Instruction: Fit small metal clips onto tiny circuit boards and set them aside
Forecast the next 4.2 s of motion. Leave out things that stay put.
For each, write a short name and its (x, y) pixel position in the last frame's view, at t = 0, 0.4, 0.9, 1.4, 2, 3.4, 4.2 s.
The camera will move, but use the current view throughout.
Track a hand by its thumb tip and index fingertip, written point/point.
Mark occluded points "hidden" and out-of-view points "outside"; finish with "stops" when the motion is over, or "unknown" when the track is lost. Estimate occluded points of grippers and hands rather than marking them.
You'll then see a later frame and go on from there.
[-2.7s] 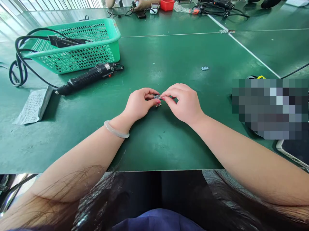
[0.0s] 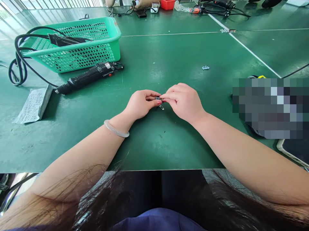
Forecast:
small black clip: (157, 107) (157, 107) (158, 107) (163, 99) (164, 96) (163, 98) (163, 99)
left hand: (162, 102)/(161, 98) (158, 93)/(158, 92) (159, 95)/(158, 94) (160, 96)/(158, 94) (162, 96)/(161, 96) (161, 100)/(162, 95) (162, 99)/(162, 98)
right hand: (165, 96)/(159, 100) (165, 100)/(163, 101) (161, 107)/(158, 106) (165, 100)/(162, 102) (164, 96)/(164, 97) (163, 98)/(164, 99) (162, 100)/(163, 101)

